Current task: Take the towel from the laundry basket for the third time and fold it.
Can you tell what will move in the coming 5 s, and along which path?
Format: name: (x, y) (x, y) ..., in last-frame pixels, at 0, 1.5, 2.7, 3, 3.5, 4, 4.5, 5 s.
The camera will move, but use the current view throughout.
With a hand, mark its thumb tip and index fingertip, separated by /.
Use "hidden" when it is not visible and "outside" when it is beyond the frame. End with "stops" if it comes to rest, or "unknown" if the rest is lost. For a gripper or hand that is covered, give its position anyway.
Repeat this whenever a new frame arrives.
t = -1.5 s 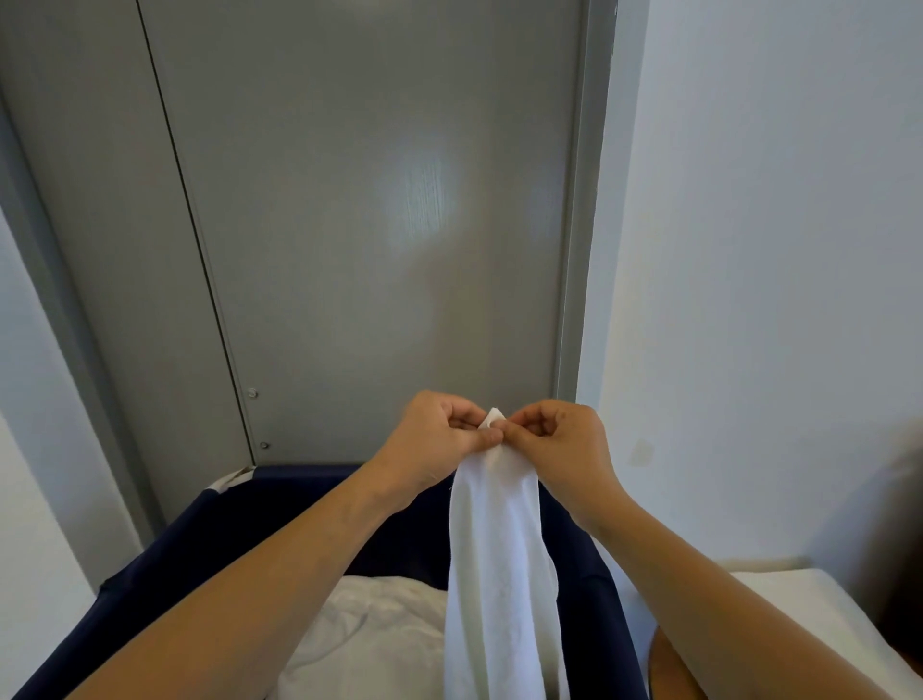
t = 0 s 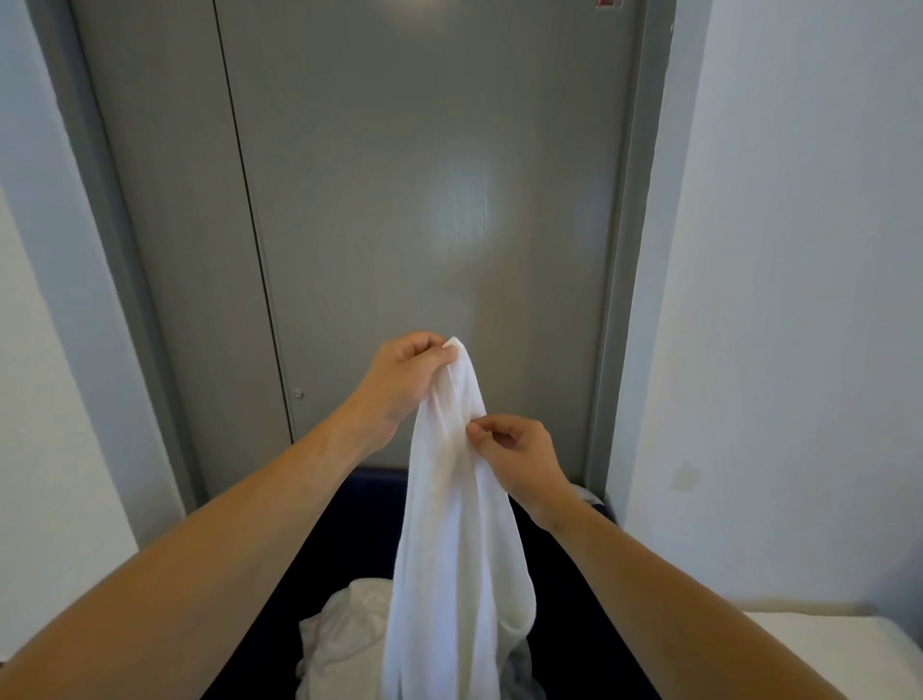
white towel: (454, 541) (489, 537) (483, 579) (484, 580) (477, 586) (491, 621) (485, 605) (469, 580)
left hand: (456, 347)/(454, 367) (414, 347)/(429, 350) (496, 428)/(491, 425) (497, 415)/(483, 417) (421, 436)/(408, 427) (531, 525)/(532, 454) (507, 464)/(494, 462) (481, 443)/(467, 446)
right hand: (467, 427)/(462, 433) (508, 413)/(502, 411) (507, 456)/(522, 452) (510, 532)/(519, 547) (568, 507)/(544, 502) (524, 468)/(493, 467) (518, 522)/(555, 532) (551, 581)/(565, 539)

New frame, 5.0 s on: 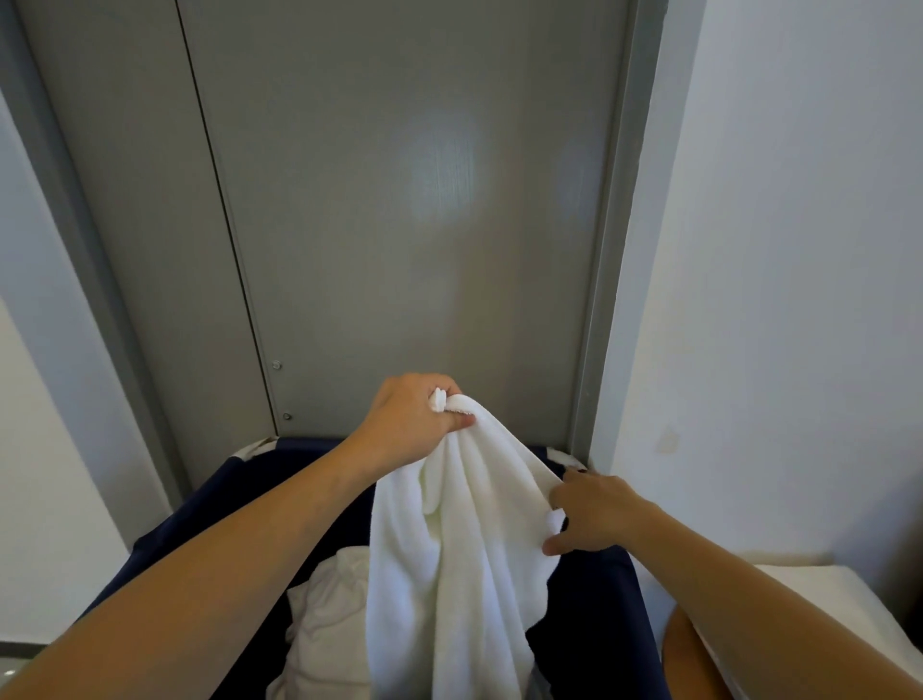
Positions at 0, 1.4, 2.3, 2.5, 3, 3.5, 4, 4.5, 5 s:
white towel: (459, 548) (468, 572) (505, 556) (499, 553) (522, 556) (498, 554) (468, 529) (472, 524) (521, 474)
left hand: (470, 412)/(456, 415) (442, 381)/(411, 419) (502, 386)/(504, 392) (508, 384)/(506, 383) (511, 391)/(519, 394) (492, 412)/(494, 392) (421, 386)/(421, 369) (387, 387)/(384, 374) (375, 312)/(370, 298)
right hand: (540, 547)/(553, 505) (552, 444)/(537, 441) (514, 397)/(516, 396) (506, 389)/(508, 394) (505, 390)/(528, 393) (499, 473)/(510, 468) (563, 527)/(574, 511) (612, 473)/(615, 453) (655, 327)/(660, 298)

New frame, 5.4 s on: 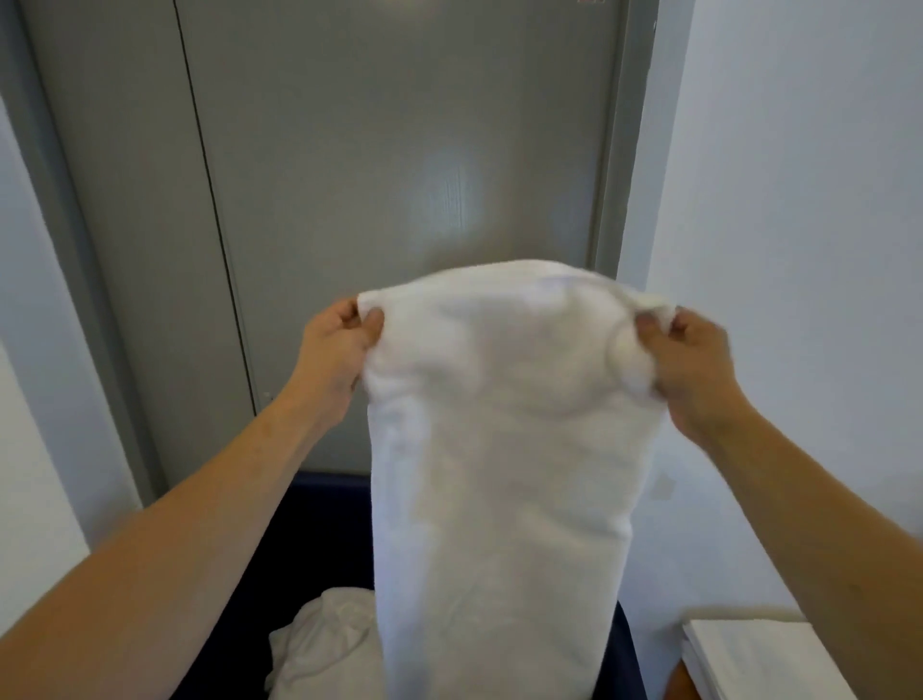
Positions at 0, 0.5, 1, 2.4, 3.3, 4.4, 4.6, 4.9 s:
white towel: (505, 483) (502, 472) (525, 422) hidden outside outside outside outside
left hand: (376, 318)/(385, 312) (350, 303)/(358, 304) (307, 198)/(319, 201) outside outside outside outside outside
right hand: (638, 321)/(636, 339) (635, 301)/(628, 312) (685, 186)/(684, 199) unknown

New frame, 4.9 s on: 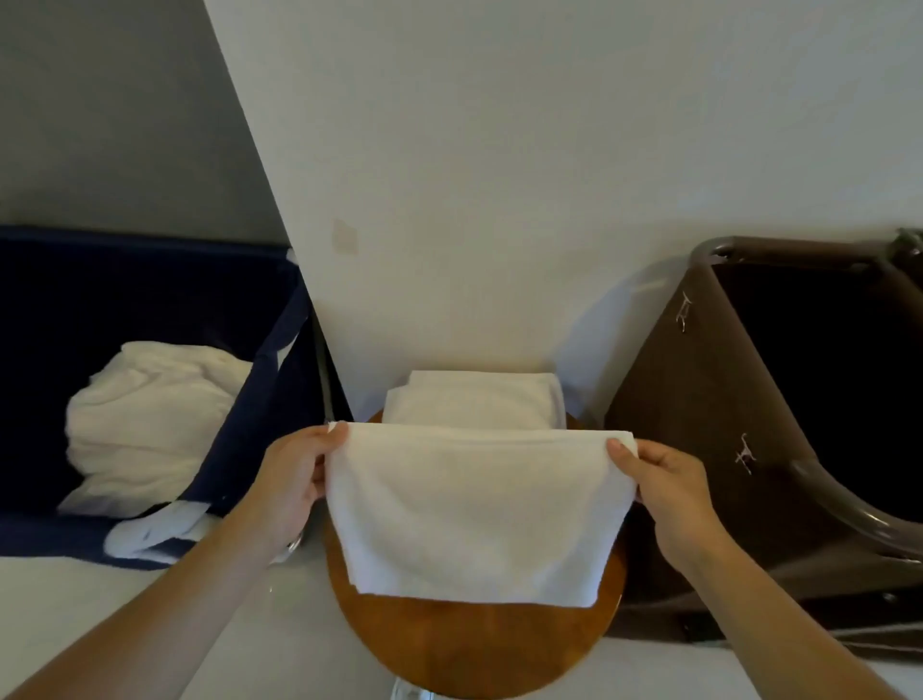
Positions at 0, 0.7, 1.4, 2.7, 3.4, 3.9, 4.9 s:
white towel: (476, 512) (469, 460) (473, 455) (488, 403) (486, 439) (483, 443) (484, 447)
stack of folded white towels: (476, 401) (476, 401) (476, 401) (482, 603) (483, 504) (481, 513) (488, 543)
left hand: (344, 428)/(351, 428) (395, 447)/(379, 441) (406, 489)/(385, 498) (424, 380)/(415, 373) (423, 484)/(401, 483) (466, 483)/(442, 445) (475, 407)/(450, 379)
right hand: (612, 443)/(602, 445) (557, 486)/(567, 489) (544, 458)/(537, 474) (557, 369)/(552, 377) (561, 480)/(571, 487) (505, 470)/(525, 443) (500, 395)/(518, 376)

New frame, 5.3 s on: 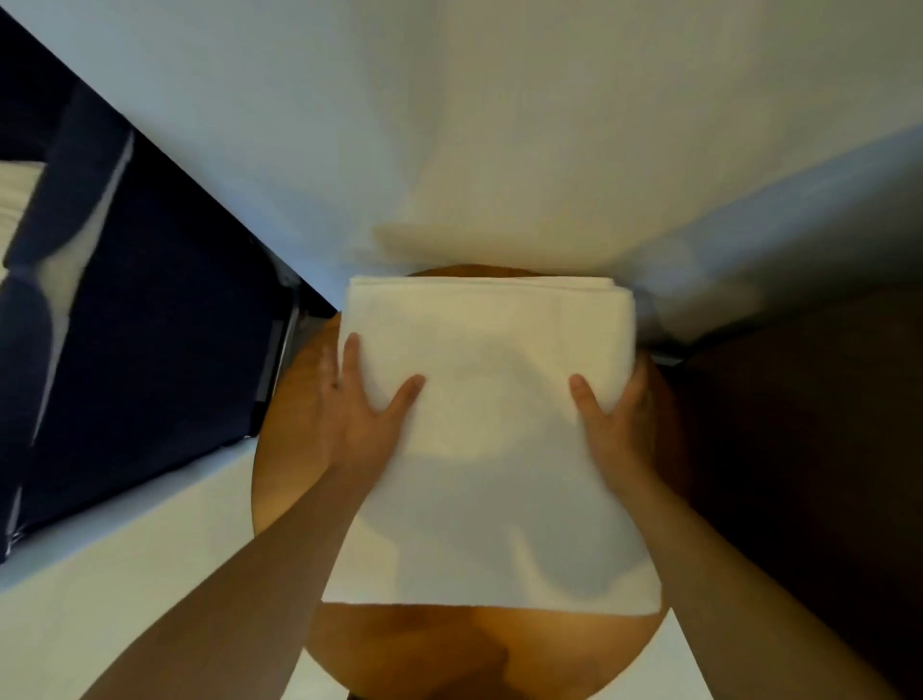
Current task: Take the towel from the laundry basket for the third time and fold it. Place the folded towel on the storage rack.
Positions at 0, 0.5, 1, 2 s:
white towel: (490, 440) (480, 502) (454, 640) hidden
stack of folded white towels: (490, 450) (478, 511) (453, 630) outside
left hand: (419, 372)/(352, 331) (388, 442)/(372, 438) (362, 545)/(365, 524) unknown
right hand: (573, 374)/(635, 349) (595, 455)/(583, 457) (619, 622)/(636, 585) unknown

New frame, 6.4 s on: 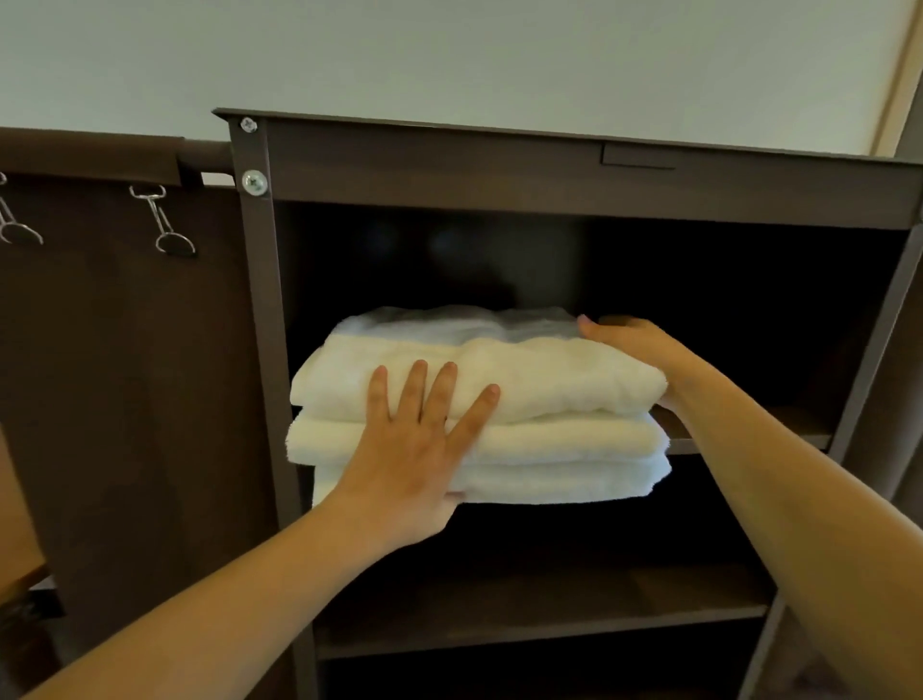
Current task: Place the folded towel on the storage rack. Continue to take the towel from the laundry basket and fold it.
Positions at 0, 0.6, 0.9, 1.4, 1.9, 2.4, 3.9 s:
white towel: (483, 368) (473, 342) (451, 343) (449, 340) (470, 304) (470, 304) hidden
stack of folded white towels: (505, 459) (484, 412) (455, 402) (455, 404) (473, 370) (473, 370) hidden
left hand: (461, 506)/(484, 384) (473, 408)/(461, 332) (437, 400)/(408, 334) (441, 397)/(405, 340) (446, 442)/(407, 400) (442, 93)/(383, 92) unknown
right hand: (574, 314)/(587, 322) (521, 404)/(530, 336) (488, 398)/(505, 341) (489, 369)/(507, 333) (511, 429)/(526, 406) (684, 191)/(651, 173) unknown

